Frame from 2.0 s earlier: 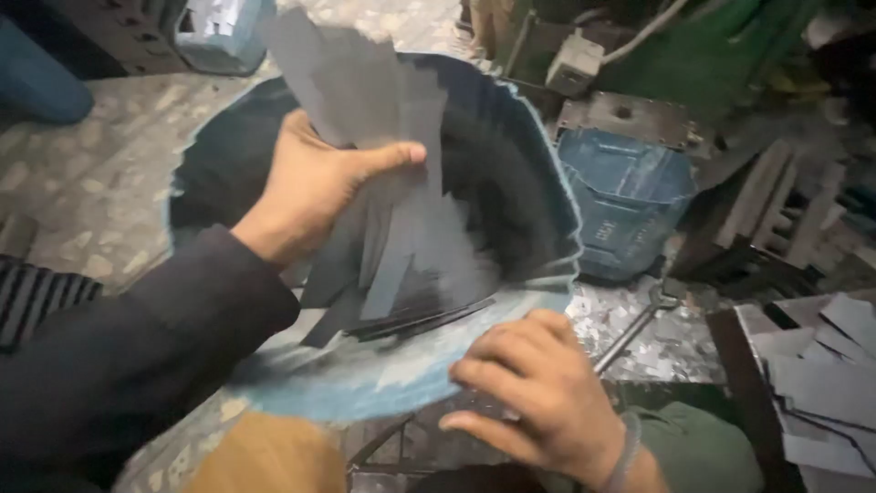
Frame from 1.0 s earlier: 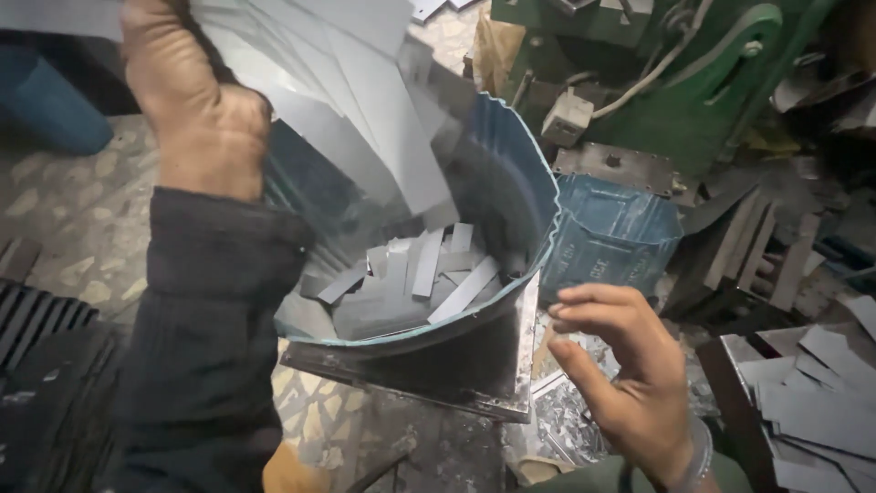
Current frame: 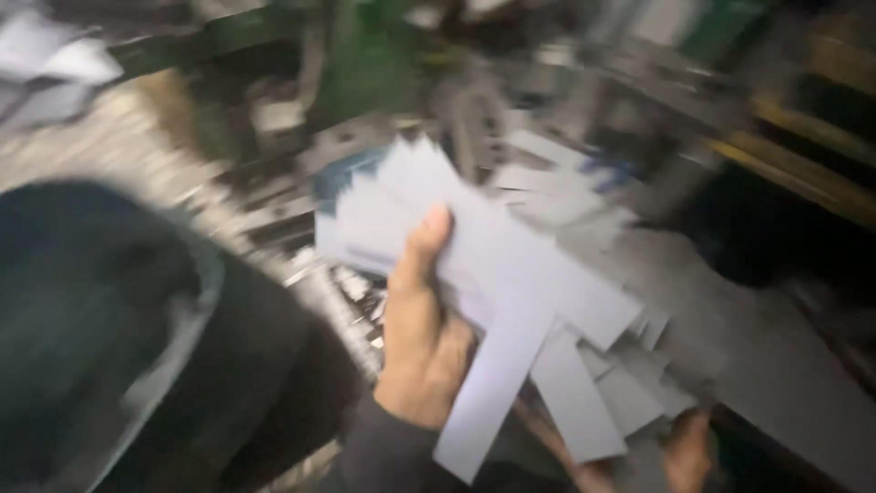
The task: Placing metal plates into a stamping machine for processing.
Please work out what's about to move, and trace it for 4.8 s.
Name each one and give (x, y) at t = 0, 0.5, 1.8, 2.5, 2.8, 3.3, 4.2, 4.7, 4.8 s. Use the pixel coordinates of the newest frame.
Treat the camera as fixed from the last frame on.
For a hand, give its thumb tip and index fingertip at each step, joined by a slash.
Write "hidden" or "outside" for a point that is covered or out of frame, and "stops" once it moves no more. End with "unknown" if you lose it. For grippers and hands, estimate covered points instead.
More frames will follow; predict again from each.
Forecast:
large bundle of grey metal strips: (500, 294) outside (557, 467) (535, 453) (537, 439) (678, 296) (666, 320) (669, 313) (665, 311)
left hand: (438, 228)/(453, 205) (562, 425)/(559, 406) (562, 440)/(541, 413) (563, 458)/(547, 423) (554, 449)/(541, 421) (738, 326)/(683, 291) (658, 311)/(679, 295) (646, 308)/(672, 285) (649, 315)/(677, 280)
right hand: (688, 451)/(662, 424) outside outside/(582, 484) outside outside/(552, 466) (699, 345)/(741, 338) (665, 360)/(684, 302) (664, 340)/(683, 290) (660, 341)/(683, 290)

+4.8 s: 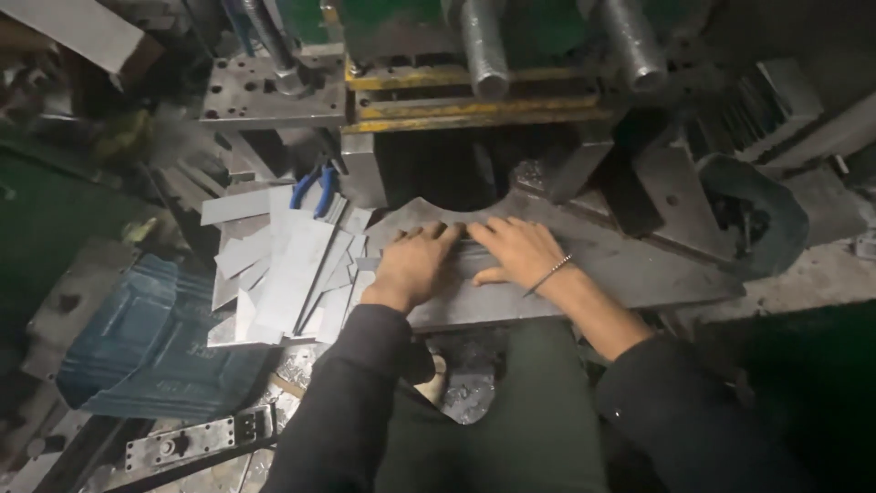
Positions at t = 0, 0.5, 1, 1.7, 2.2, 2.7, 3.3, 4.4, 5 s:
large bundle of grey metal strips: (465, 256) (470, 256) (459, 253) (462, 260) (463, 265) (444, 273) (455, 271) (486, 260) (488, 257)
left hand: (452, 271)/(456, 225) (454, 277)/(461, 214) (399, 235)/(422, 228) (433, 268)/(450, 243) (453, 298)/(444, 228) (415, 298)/(392, 252) (441, 299)/(431, 236) (460, 295)/(446, 222) (472, 293)/(447, 216)
right hand: (479, 281)/(469, 227) (477, 284)/(476, 216) (481, 288)/(488, 210) (485, 287)/(481, 244) (475, 303)/(472, 226) (472, 292)/(478, 253) (478, 293)/(479, 251) (509, 290)/(511, 235) (503, 285)/(518, 216)

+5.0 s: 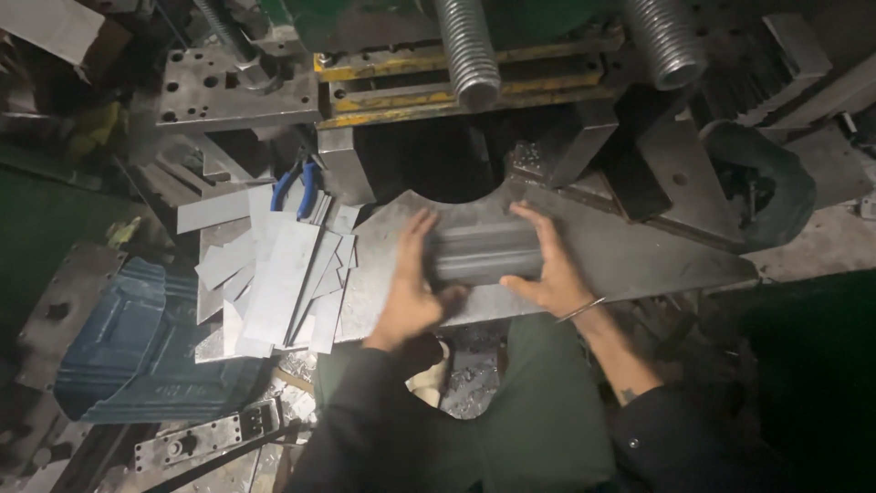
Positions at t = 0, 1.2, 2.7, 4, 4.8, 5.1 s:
large bundle of grey metal strips: (485, 255) (477, 242) (471, 244) (470, 243) (466, 237) (460, 238)
left hand: (469, 294)/(438, 214) (458, 268)/(439, 228) (414, 258)/(428, 246) (333, 242)/(341, 248) (239, 293)/(227, 283) (395, 286)/(376, 225)
right hand: (502, 283)/(514, 209) (502, 267)/(505, 204) (495, 267)/(498, 214) (495, 266)/(495, 222) (489, 265)/(488, 223) (485, 260)/(484, 219)

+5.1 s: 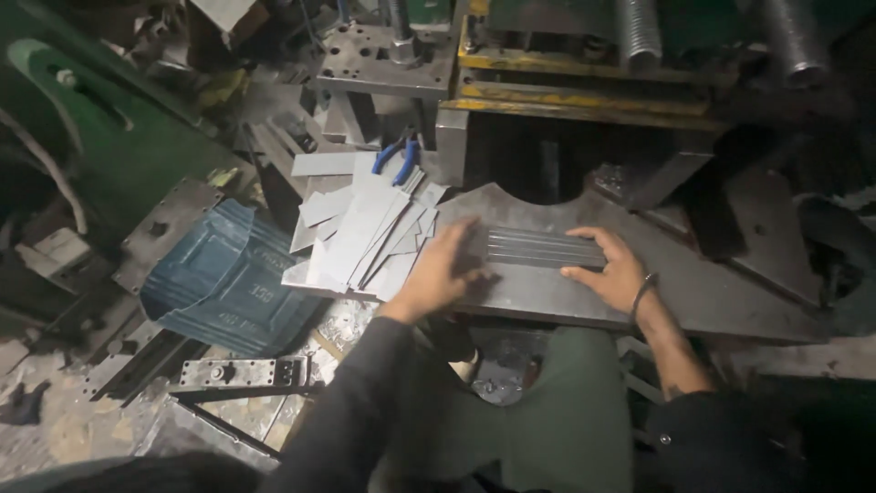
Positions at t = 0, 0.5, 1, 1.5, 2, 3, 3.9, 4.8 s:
large bundle of grey metal strips: (543, 249) (551, 253) (567, 243) (554, 264) (553, 263) (430, 250) (428, 231) (439, 265)
left hand: (480, 274)/(477, 216) (513, 274)/(515, 222) (499, 267)/(512, 221) (515, 286)/(517, 236) (513, 287)/(515, 244) (432, 286)/(386, 309) (418, 236)/(412, 241) (539, 331)/(534, 328)
right hand: (563, 276)/(572, 236) (570, 278)/(583, 222) (589, 269)/(596, 226) (573, 289)/(579, 248) (593, 289)/(598, 245) (524, 287)/(528, 259) (525, 282)/(528, 264) (572, 319)/(568, 322)

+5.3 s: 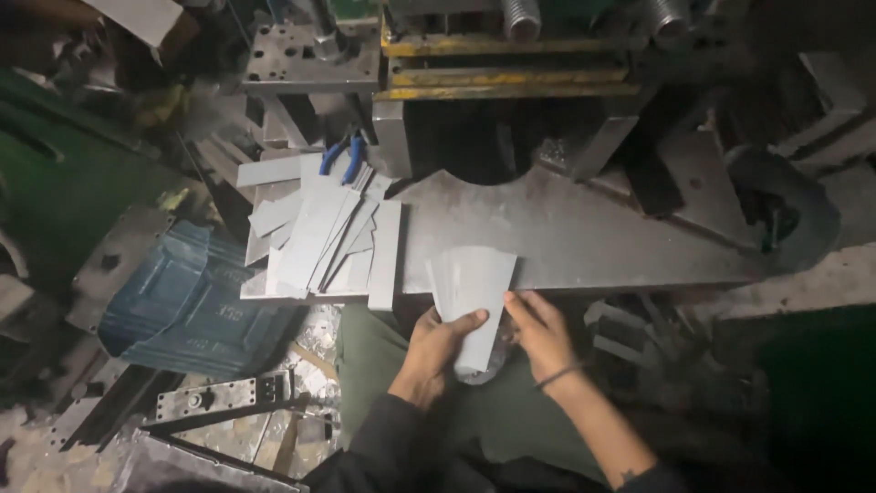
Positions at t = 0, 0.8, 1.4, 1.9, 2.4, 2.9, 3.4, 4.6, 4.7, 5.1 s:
small fanned bunch of grey metal strips: (474, 299) (464, 246) (446, 249) (446, 252) (440, 266) (413, 225) (396, 225) stops
grey metal strip: hidden (481, 43) (490, 51) (495, 67) (502, 89) (497, 223) stops
grey metal strip: hidden hidden hidden hidden hidden hidden (511, 79) (501, 64) stops
left hand: (488, 315)/(466, 310) (469, 255)/(467, 256) (460, 256)/(443, 248) (450, 268)/(447, 258) (446, 291)/(441, 259) (428, 243)/(414, 229) (411, 237)/(407, 223) (399, 238)/(400, 215) stops
right hand: (502, 293)/(505, 298) (516, 71)/(519, 71) (521, 69)/(530, 77) (533, 103)/(544, 81) (520, 115)/(520, 115) (476, 217)/(474, 228) (517, 93)/(529, 97) (518, 68)/(517, 110) stops

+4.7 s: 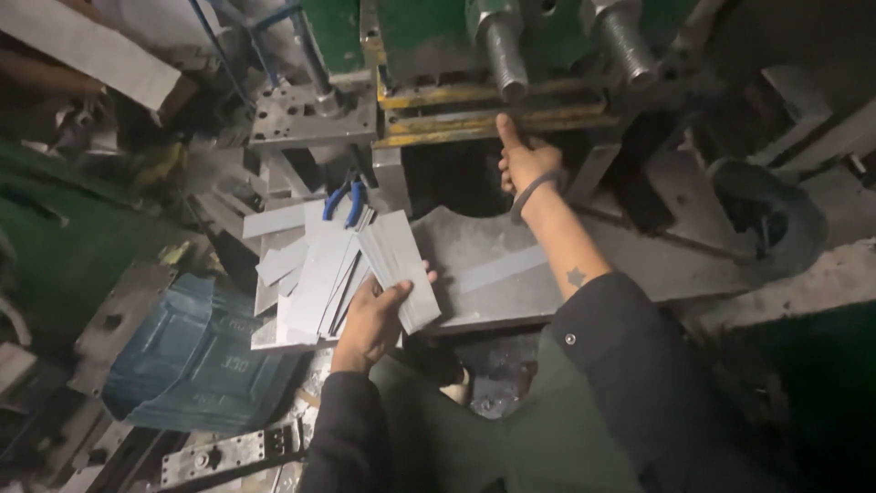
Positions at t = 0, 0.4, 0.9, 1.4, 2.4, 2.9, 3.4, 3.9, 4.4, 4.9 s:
grey metal strip: (486, 120) (485, 117) (499, 196) (513, 268) (500, 266) (500, 266) (500, 266) (500, 266) hidden hidden
grey metal strip: hidden hidden hidden hidden (481, 116) (484, 117) (497, 150) (511, 186) (504, 261) (504, 261)
grey metal strip: hidden hidden hidden hidden hidden hidden hidden hidden (435, 268) (488, 124)
left hand: (409, 284)/(404, 262) (411, 284)/(403, 264) (409, 281)/(396, 265) (428, 292)/(406, 278) (431, 281)/(412, 275) (427, 282)/(407, 277) (417, 274)/(410, 270) (407, 282)/(396, 272) (427, 292)/(411, 281) (421, 284)/(410, 278)
right hand: (501, 120)/(505, 157) (500, 118)/(503, 153) (515, 128)/(507, 134) (510, 271)/(514, 279) (494, 125)/(498, 121) (503, 118)/(507, 123) (511, 131)/(527, 127) (514, 193)/(518, 199) (433, 269)/(439, 269) (495, 127)/(496, 129)

